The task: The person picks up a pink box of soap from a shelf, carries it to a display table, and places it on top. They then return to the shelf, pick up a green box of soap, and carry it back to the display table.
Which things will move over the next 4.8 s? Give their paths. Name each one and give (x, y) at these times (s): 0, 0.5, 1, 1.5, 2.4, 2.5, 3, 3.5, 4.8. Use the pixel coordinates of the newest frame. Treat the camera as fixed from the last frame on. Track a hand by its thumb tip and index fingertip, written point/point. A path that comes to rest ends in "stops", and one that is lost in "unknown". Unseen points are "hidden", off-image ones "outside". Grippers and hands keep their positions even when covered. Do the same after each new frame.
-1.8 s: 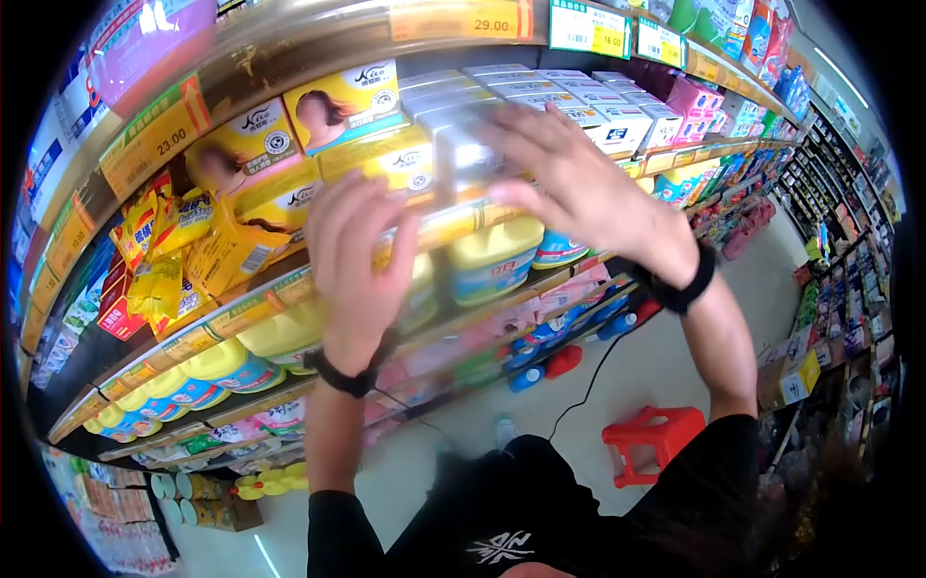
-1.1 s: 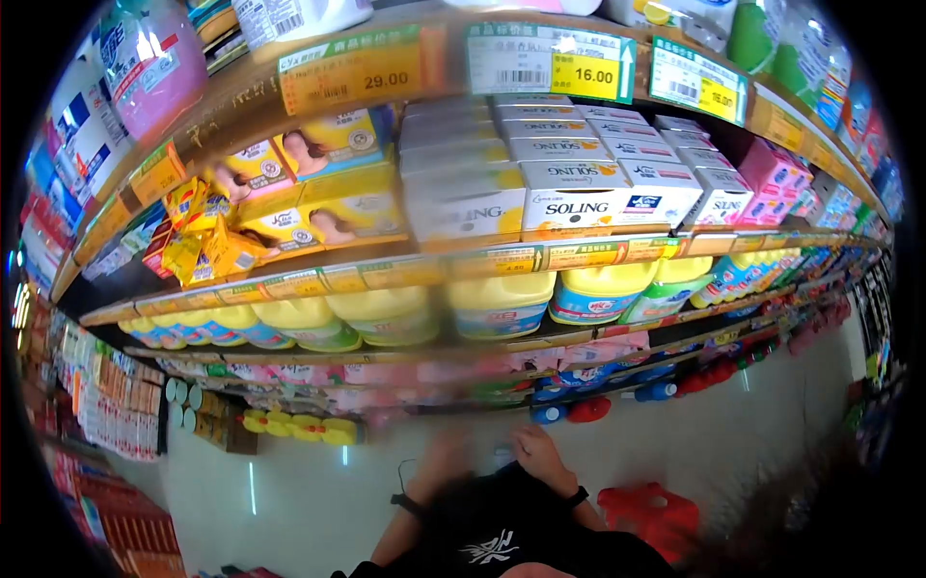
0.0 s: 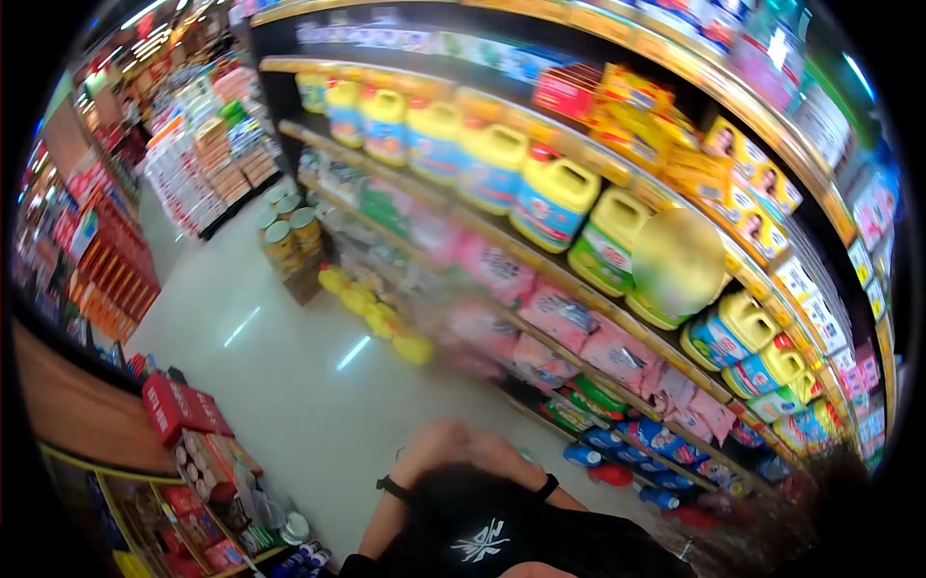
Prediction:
left hand: (457, 441)/(461, 428) (312, 393)/(303, 378) (223, 327)/(201, 314) (203, 294)/(195, 286) (204, 286)/(214, 280) (200, 285)/(210, 277) (204, 252)/(211, 245) (246, 138)/(251, 127) (344, 42)/(347, 46)
right hand: (464, 453)/(458, 438) (333, 492)/(326, 474) (251, 411)/(252, 402) (239, 333)/(238, 334) (200, 304)/(203, 304) (201, 302)/(203, 300) (226, 258)/(236, 255) (276, 141)/(281, 134) (372, 48)/(387, 53)

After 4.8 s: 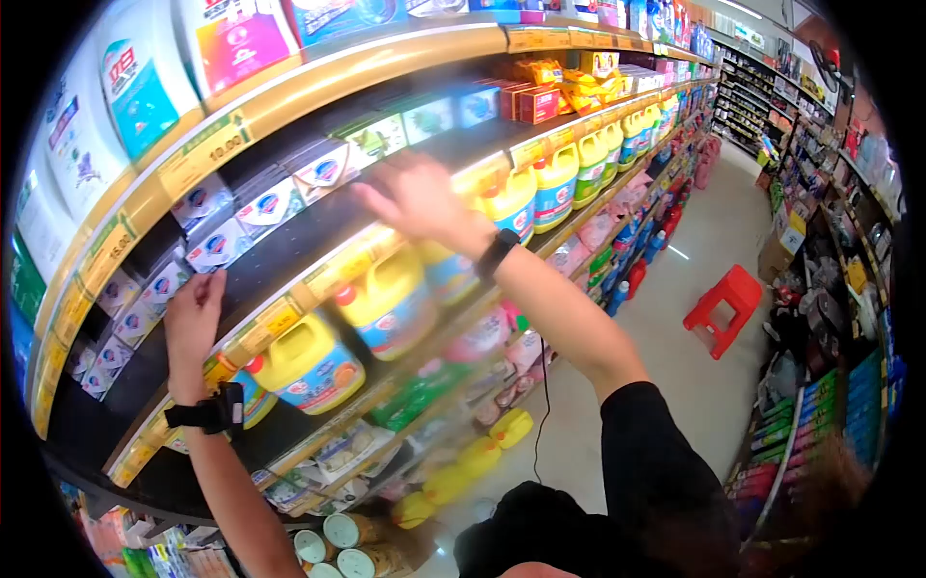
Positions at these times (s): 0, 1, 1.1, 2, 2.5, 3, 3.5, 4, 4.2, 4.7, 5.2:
pink box of soap: hidden hidden hidden (667, 68) (667, 68) (667, 68) (667, 68) (668, 67) (670, 66) (697, 117) (704, 193)
left hand: (217, 273)/(213, 285) (409, 202)/(397, 179) (501, 174)/(489, 147) (490, 122)/(462, 117) (603, 186)/(586, 173) (712, 175)/(707, 163) (678, 73)/(673, 62) (667, 72)/(655, 60) (671, 72)/(663, 60) (705, 122)/(692, 108) (715, 199)/(696, 194)
right hand: (362, 191)/(379, 186) (436, 200)/(435, 180) (540, 220)/(540, 204) (706, 370)/(704, 371) (712, 332)/(710, 337) (710, 179)/(707, 173) (684, 75)/(685, 62) (673, 75)/(675, 62) (673, 75)/(675, 62) (698, 127)/(695, 110) (714, 196)/(700, 187)

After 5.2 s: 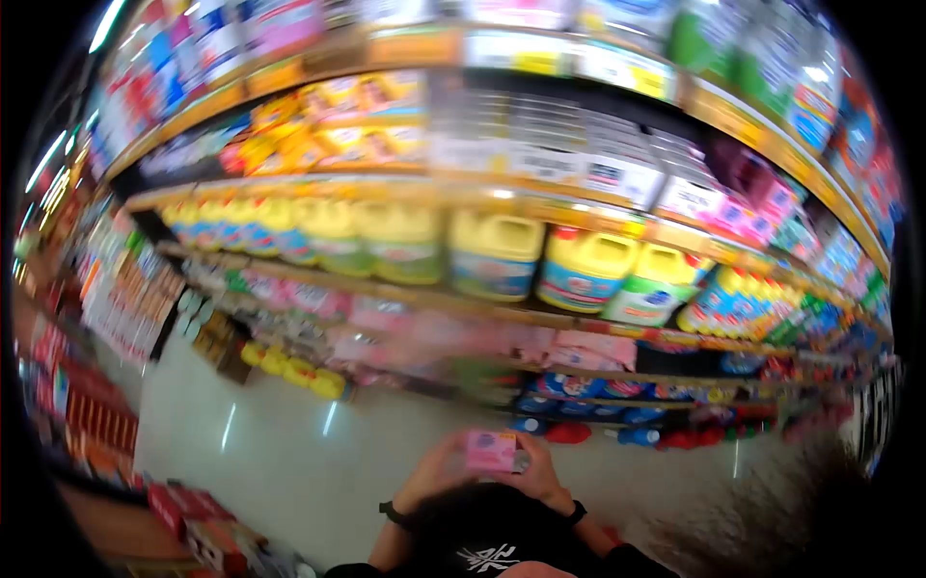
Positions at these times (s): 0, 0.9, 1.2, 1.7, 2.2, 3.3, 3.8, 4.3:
pink box of soap: (491, 451) (304, 510) (257, 497) (191, 450) (178, 422) (143, 375) (123, 367) (117, 363)
left hand: (481, 477)/(474, 432) (311, 528)/(290, 508) (263, 511)/(246, 499) (193, 459)/(186, 454) (176, 425)/(177, 424) (139, 375)/(134, 374) (120, 367)/(116, 367) (114, 362)/(111, 365)
right hand: (489, 475)/(502, 438) (318, 524)/(294, 491) (271, 505)/(250, 481) (194, 458)/(188, 435) (179, 425)/(176, 407) (147, 378)/(150, 371) (126, 368)/(127, 367) (120, 364)/(120, 363)

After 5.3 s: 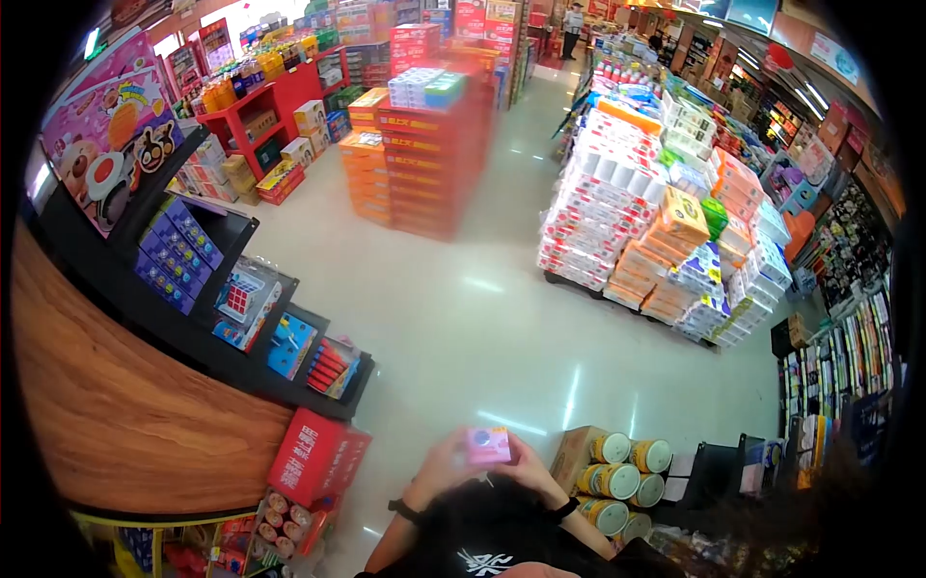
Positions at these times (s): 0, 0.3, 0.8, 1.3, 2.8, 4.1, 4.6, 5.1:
pink box of soap: (489, 445) (472, 416) (472, 323) (482, 265) (401, 143) (403, 57) stops
left hand: (489, 465)/(474, 427) (473, 437)/(458, 401) (473, 342)/(463, 316) (483, 273)/(472, 256) (397, 152)/(394, 146) (400, 68)/(402, 57) (402, 70)/(404, 63) (402, 70)/(403, 66)
right hand: (488, 468)/(491, 431) (473, 441)/(475, 405) (472, 346)/(473, 319) (480, 291)/(485, 273) (404, 153)/(413, 145) (402, 68)/(412, 58) stops

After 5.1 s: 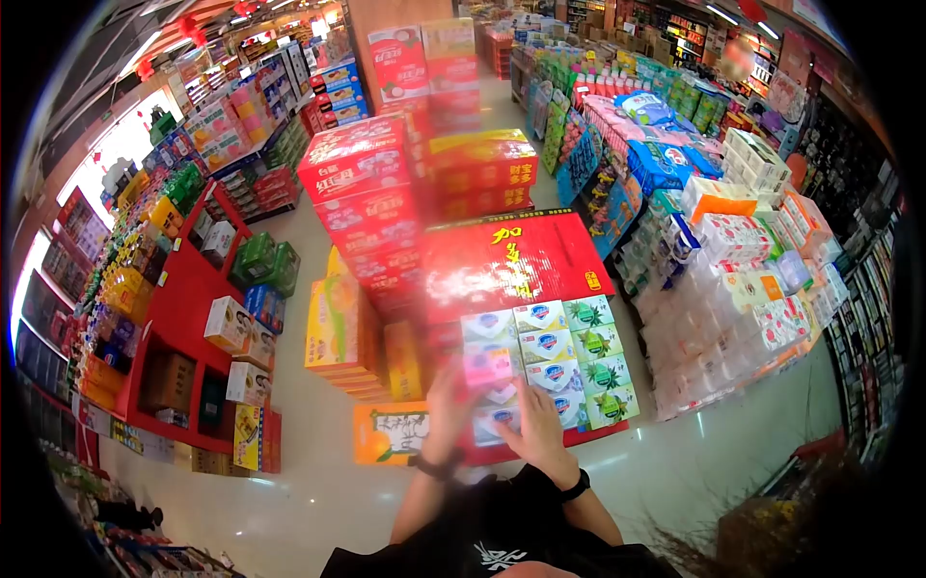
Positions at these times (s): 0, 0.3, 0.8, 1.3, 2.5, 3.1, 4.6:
pink box of soap: (488, 366) (488, 359) (485, 332) (479, 318) (480, 318) (481, 318) hidden
left hand: (484, 387)/(471, 362) (487, 380)/(472, 357) (482, 356)/(467, 330) (474, 340)/(462, 317) (470, 342)/(462, 308) (457, 438)/(440, 418) outside
right hand: (493, 424)/(518, 373) (493, 429)/(514, 374) (482, 415)/(504, 359) (479, 409)/(499, 357) (484, 407)/(498, 361) (506, 472)/(510, 440) outside

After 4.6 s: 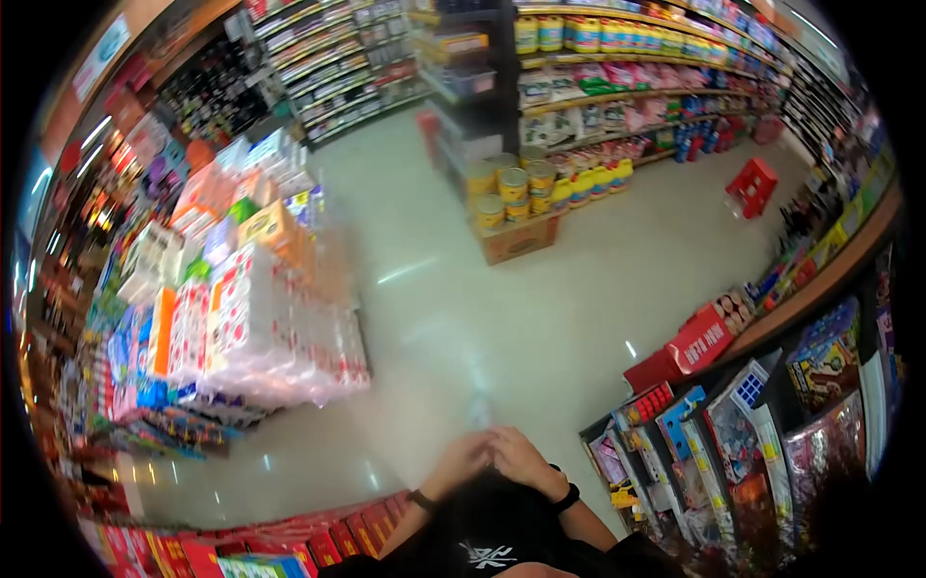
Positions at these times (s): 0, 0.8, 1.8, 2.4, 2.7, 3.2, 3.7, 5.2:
left hand: (488, 452)/(493, 435) (524, 300)/(540, 292) (651, 207)/(659, 206) (671, 190)/(675, 192) (681, 161)/(684, 165) (672, 140)/(674, 142) (689, 136)/(690, 139) (722, 121)/(724, 125)
right hand: (495, 453)/(486, 445) (555, 307)/(553, 303) (660, 225)/(658, 220) (685, 186)/(682, 185) (687, 166)/(682, 161) (674, 144)/(669, 141) (691, 135)/(688, 132) (730, 116)/(730, 115)

